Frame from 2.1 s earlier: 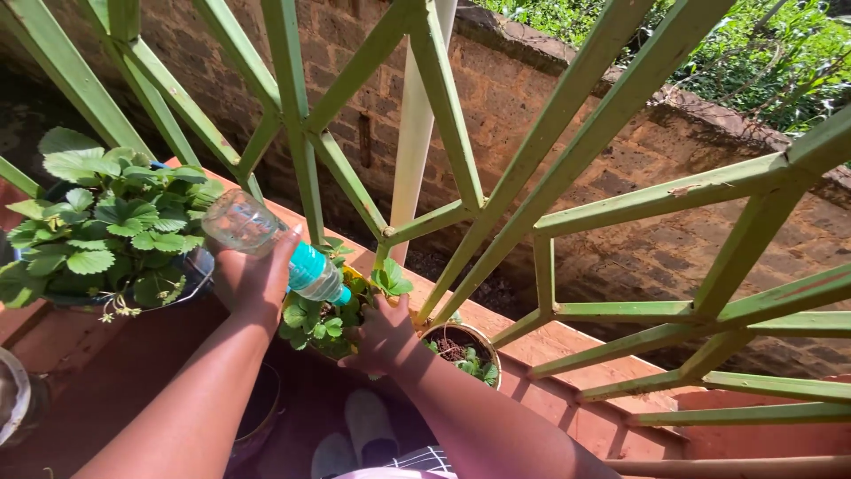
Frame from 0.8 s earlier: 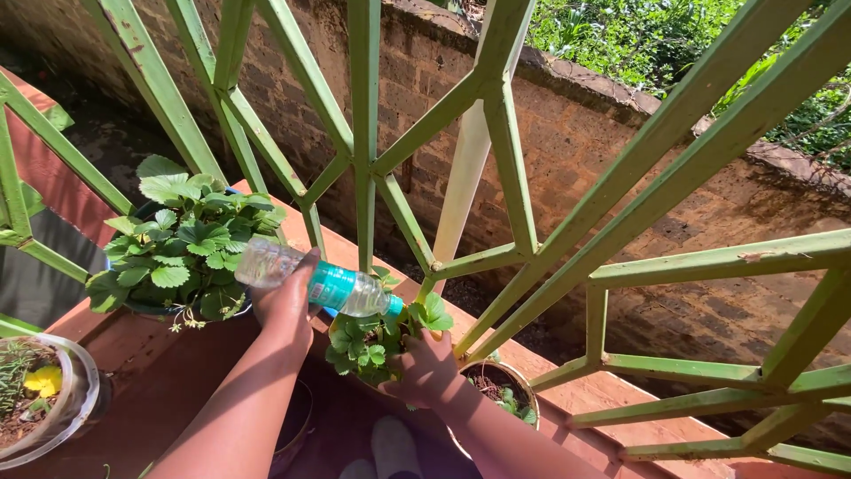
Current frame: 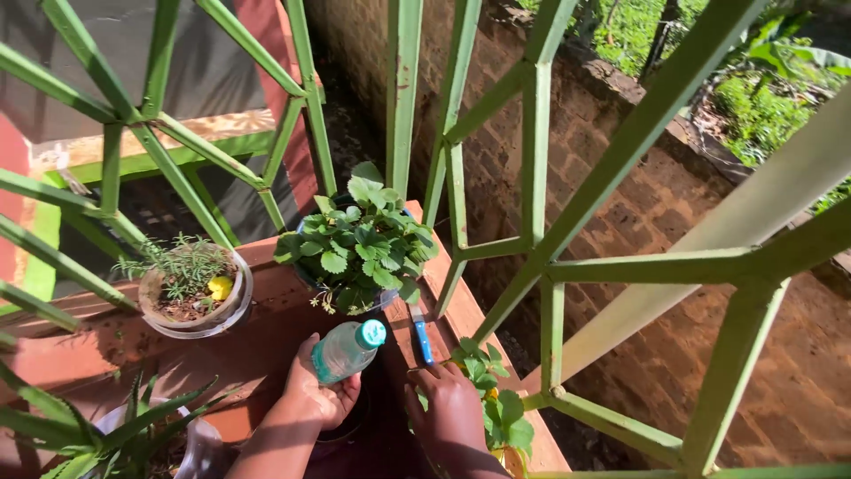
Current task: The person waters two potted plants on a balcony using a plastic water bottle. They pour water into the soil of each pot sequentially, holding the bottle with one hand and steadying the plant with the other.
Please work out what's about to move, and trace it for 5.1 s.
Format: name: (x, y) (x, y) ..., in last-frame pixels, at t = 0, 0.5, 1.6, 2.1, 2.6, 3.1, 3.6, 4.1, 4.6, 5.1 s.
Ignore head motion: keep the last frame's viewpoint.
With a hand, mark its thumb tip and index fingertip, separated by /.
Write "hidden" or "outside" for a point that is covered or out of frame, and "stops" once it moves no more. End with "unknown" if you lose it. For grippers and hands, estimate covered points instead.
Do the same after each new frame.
clear plastic water bottle with teal label and cap: (339, 354) (288, 359) (272, 352) (272, 350) (280, 346) (290, 332) (307, 337) (318, 323) (328, 308) (321, 303)
left hand: (319, 332)/(346, 362) (256, 345)/(299, 367) (238, 340)/(279, 358) (238, 339)/(279, 356) (243, 334)/(281, 353) (267, 317)/(289, 339) (278, 321)/(309, 344) (286, 303)/(317, 327) (295, 284)/(320, 318) (286, 279)/(309, 309)
right hand: (408, 386)/(406, 383) (392, 375)/(389, 365) (374, 372)/(372, 358) (372, 374)/(368, 358) (371, 373)/(368, 357) (339, 357)/(342, 325) (390, 401)/(354, 399) (409, 344)/(423, 317) (379, 338)/(397, 286) (353, 341)/(365, 306)

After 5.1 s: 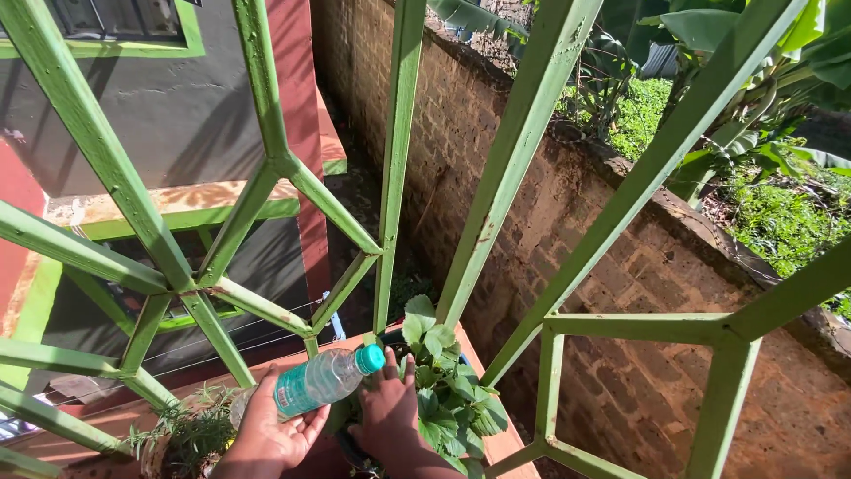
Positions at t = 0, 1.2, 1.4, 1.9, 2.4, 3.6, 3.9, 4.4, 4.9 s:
clear plastic water bottle with teal label and cap: (310, 385) (313, 385) (320, 376) (329, 367) (329, 365) (368, 348) (366, 347) (371, 345) (391, 330)
left hand: (274, 359)/(296, 390) (298, 360)/(299, 388) (310, 351)/(298, 381) (327, 340)/(292, 377) (333, 338)/(291, 371) (380, 326)/(338, 343) (379, 325)/(343, 331) (384, 324)/(341, 334) (417, 324)/(373, 304)
right hand: (342, 431)/(357, 388) (405, 423)/(411, 428) (399, 428)/(406, 429) (402, 432)/(402, 425) (399, 448)/(401, 425) (408, 455)/(415, 431) stops

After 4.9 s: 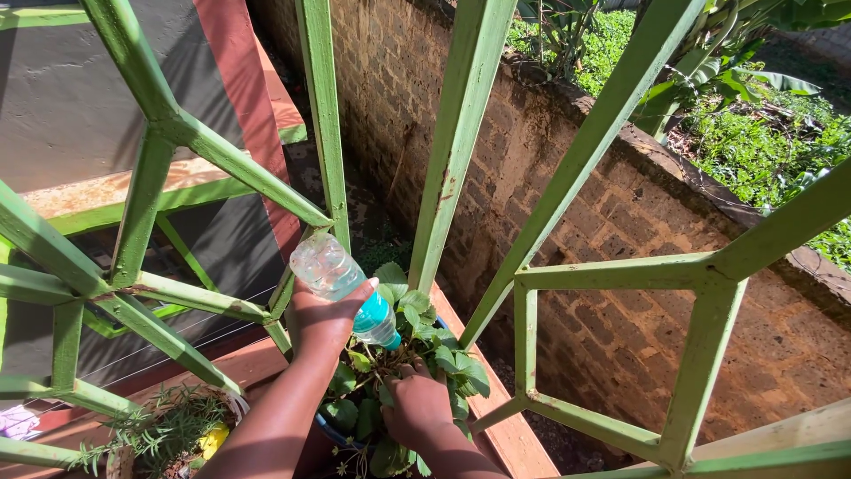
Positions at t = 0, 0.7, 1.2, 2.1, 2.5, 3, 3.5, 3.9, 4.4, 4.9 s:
clear plastic water bottle with teal label and cap: (348, 293) (359, 287) (358, 286) (361, 290) (362, 300) (366, 304) (360, 299) (354, 302) (341, 315) (302, 369)
left hand: (374, 282)/(327, 269) (389, 279)/(335, 255) (388, 279)/(333, 260) (393, 283)/(341, 255) (386, 297)/(333, 271) (397, 298)/(329, 263) (390, 291)/(344, 266) (384, 294)/(320, 284) (363, 300)/(313, 299) (282, 341)/(286, 358)
right hand: (385, 409)/(393, 393) (385, 407)/(393, 394) (384, 408)/(391, 391) (392, 411)/(399, 393) (386, 414)/(395, 386) (395, 423)/(404, 404) (395, 421)/(407, 403) (393, 423)/(405, 399) (394, 421)/(407, 403) (397, 390)/(407, 385)

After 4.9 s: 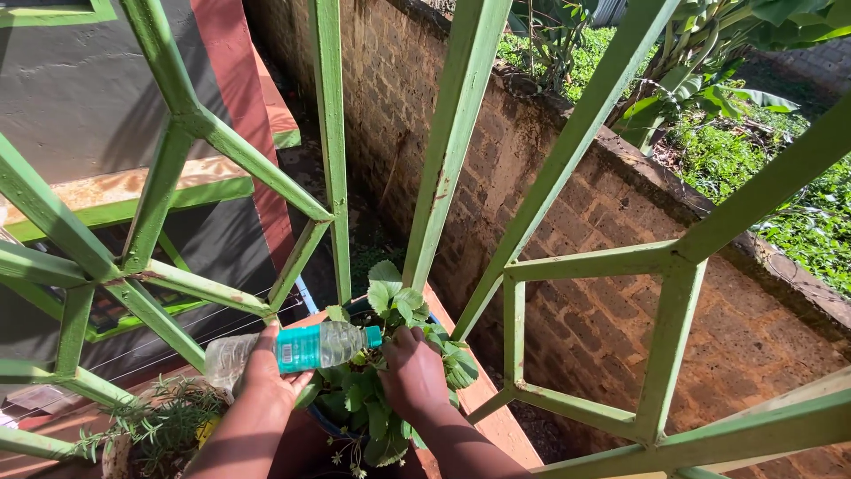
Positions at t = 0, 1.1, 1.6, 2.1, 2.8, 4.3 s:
clear plastic water bottle with teal label and cap: (293, 350) (285, 368) (286, 358) (293, 347) (298, 339) (303, 341)
left hand: (274, 321)/(277, 340) (271, 338)/(269, 356) (278, 333)/(262, 364) (294, 320)/(255, 364) (299, 317)/(268, 348) (311, 314)/(278, 347)
right hand: (383, 372)/(393, 367) (384, 395)/(363, 373) (383, 390)/(367, 370) (385, 400)/(369, 371) (385, 403)/(371, 374) (386, 401)/(375, 382)

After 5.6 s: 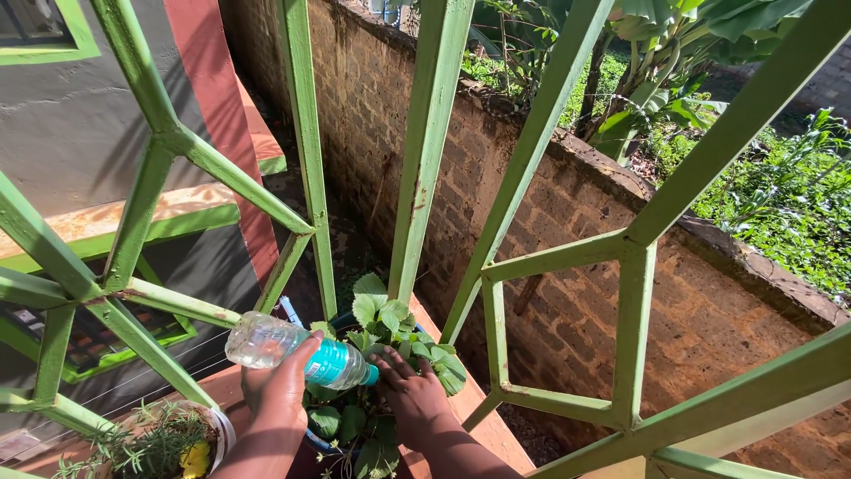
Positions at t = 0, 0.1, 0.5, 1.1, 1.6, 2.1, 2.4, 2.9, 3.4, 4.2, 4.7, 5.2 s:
clear plastic water bottle with teal label and cap: (304, 354) (309, 352) (307, 349) (300, 354) (291, 371) (289, 379) (289, 374) (302, 363) (305, 360) (310, 355) (310, 356) (299, 376)
left hand: (321, 337)/(283, 337) (324, 332)/(286, 334) (314, 327)/(282, 345) (299, 329)/(278, 356) (286, 343)/(266, 365) (286, 350)/(258, 383) (292, 350)/(261, 382) (312, 342)/(281, 355) (317, 340)/(281, 350) (325, 338)/(289, 335) (326, 336)/(289, 341) (299, 350)/(273, 376)
right hand: (396, 415)/(375, 380) (399, 409)/(371, 375) (404, 416)/(381, 376) (387, 414)/(388, 409) (365, 426)/(374, 428) (385, 430)/(381, 401) (393, 408)/(383, 395) (400, 440)/(393, 433) (393, 438)/(383, 429) (394, 440)/(382, 431) (383, 453)/(387, 430) outside/(352, 443)

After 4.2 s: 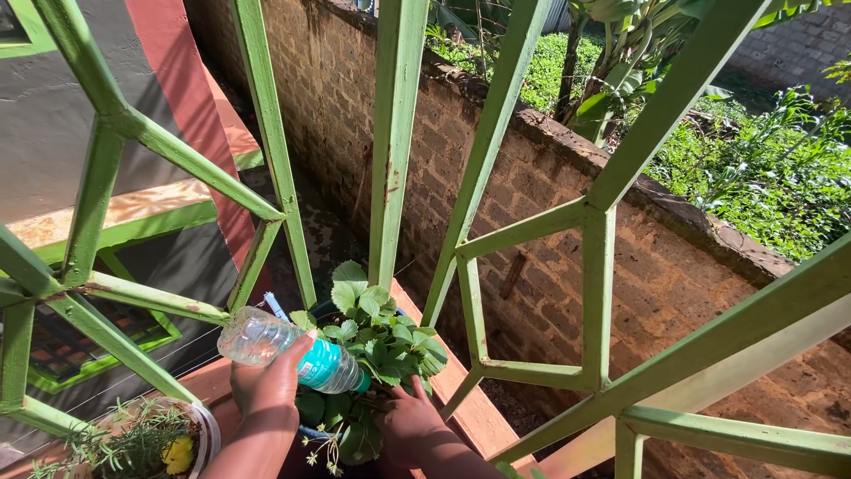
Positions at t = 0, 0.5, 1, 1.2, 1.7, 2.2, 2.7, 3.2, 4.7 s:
clear plastic water bottle with teal label and cap: (296, 354) (297, 354) (288, 376) (285, 381) (274, 381) stops
left hand: (311, 335)/(275, 335) (312, 334)/(275, 341) (286, 349)/(261, 377) (284, 352)/(271, 367) (274, 354)/(263, 369) (274, 348)/(250, 381) (274, 348)/(258, 375) (278, 345)/(266, 362) (273, 352)/(245, 388)
right hand: (388, 433)/(376, 425) (378, 447)/(381, 424) (382, 478)/(345, 439) outside/(343, 453) (361, 458)/(352, 455) (383, 426)/(367, 425) (381, 463)/(367, 464) (375, 439)/(373, 434) (374, 415)/(381, 423)

